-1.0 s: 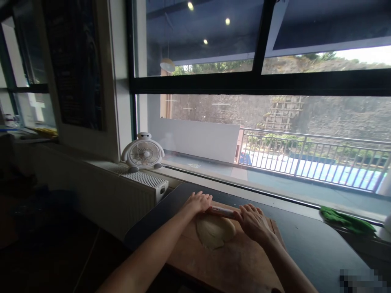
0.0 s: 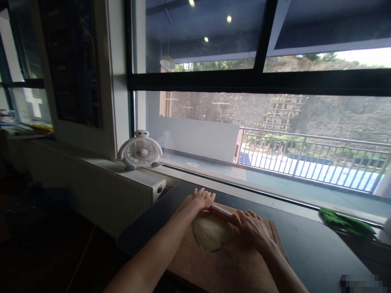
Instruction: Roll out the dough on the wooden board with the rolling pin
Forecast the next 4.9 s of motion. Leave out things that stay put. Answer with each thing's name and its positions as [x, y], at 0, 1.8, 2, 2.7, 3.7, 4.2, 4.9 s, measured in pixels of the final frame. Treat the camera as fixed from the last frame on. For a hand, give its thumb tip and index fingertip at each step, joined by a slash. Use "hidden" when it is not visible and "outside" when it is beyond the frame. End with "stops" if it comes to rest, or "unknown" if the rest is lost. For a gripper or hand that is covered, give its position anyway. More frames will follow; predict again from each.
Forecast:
wooden rolling pin with red and white label: [222, 212] [222, 209] [222, 221] [220, 212] [218, 220] [217, 221] [224, 235]
right hand: [237, 218]/[237, 215] [230, 214]/[232, 207] [234, 228]/[234, 218] [230, 217]/[230, 209] [223, 213]/[225, 211] [223, 211]/[226, 210] [237, 231]/[234, 226]

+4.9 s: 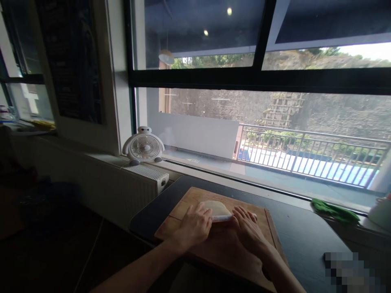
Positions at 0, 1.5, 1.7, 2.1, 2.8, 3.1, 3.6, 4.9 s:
wooden rolling pin with red and white label: [222, 219] [221, 204] [219, 209] [220, 207] [217, 206] [215, 203] [213, 201] [217, 210]
left hand: [212, 218]/[214, 212] [209, 187]/[206, 190] [208, 193]/[206, 196] [208, 189]/[205, 191] [203, 195]/[203, 190] [200, 188]/[201, 185] [199, 191]/[200, 185] [202, 207]/[204, 195]
right hand: [234, 216]/[231, 212] [224, 200]/[227, 194] [225, 204]/[225, 202] [224, 198]/[228, 198] [220, 193]/[220, 193] [215, 184]/[217, 185] [214, 184]/[215, 186] [217, 216]/[219, 207]

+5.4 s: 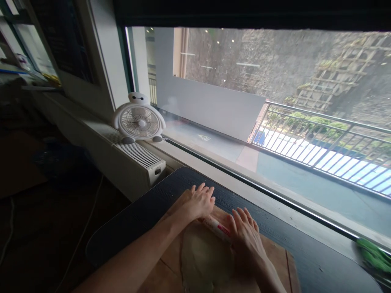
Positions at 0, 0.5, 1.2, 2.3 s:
wooden rolling pin with red and white label: [220, 229] [219, 243] [221, 254] [220, 231]
left hand: [215, 197]/[214, 188] [210, 212]/[210, 201] [199, 231]/[206, 217] [217, 199]/[216, 194]
right hand: [230, 224]/[230, 214] [224, 260]/[230, 237] [219, 276]/[228, 244] [229, 236]/[232, 221]

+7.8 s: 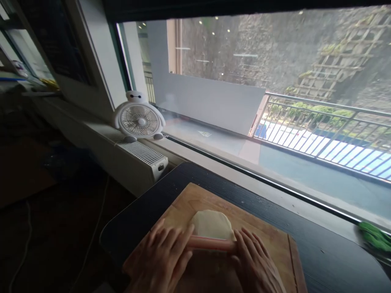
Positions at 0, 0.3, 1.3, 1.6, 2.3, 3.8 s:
wooden rolling pin with red and white label: [208, 243] [199, 226] [198, 241] [194, 237] [197, 243] [173, 236]
left hand: [187, 248]/[197, 226] [181, 241]/[188, 223] [181, 263]/[186, 237] [176, 259]/[179, 237] [177, 273]/[180, 244] [142, 257]/[152, 236]
right hand: [238, 257]/[235, 235] [209, 192]/[209, 189] [207, 211]/[209, 198] [202, 201]/[204, 193] [209, 212]/[210, 201] [193, 195]/[194, 191]

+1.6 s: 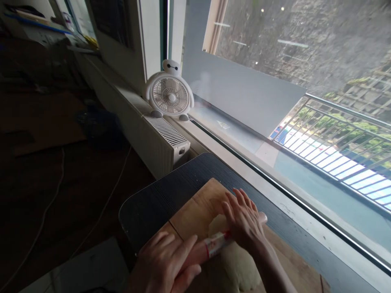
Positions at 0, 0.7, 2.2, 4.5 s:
wooden rolling pin with red and white label: [215, 243] [219, 253] [194, 236] [241, 247]
left hand: [195, 264]/[201, 239] [195, 282]/[202, 249] [161, 252]/[174, 232] [260, 201]/[257, 194]
right hand: [227, 204]/[227, 194] [234, 219]/[233, 205] [218, 194]/[217, 187] unknown

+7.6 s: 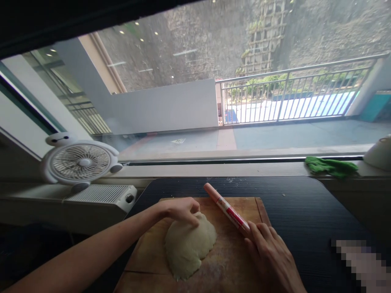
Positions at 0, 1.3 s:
left hand: [195, 224]/[193, 219] [191, 243]/[194, 230]

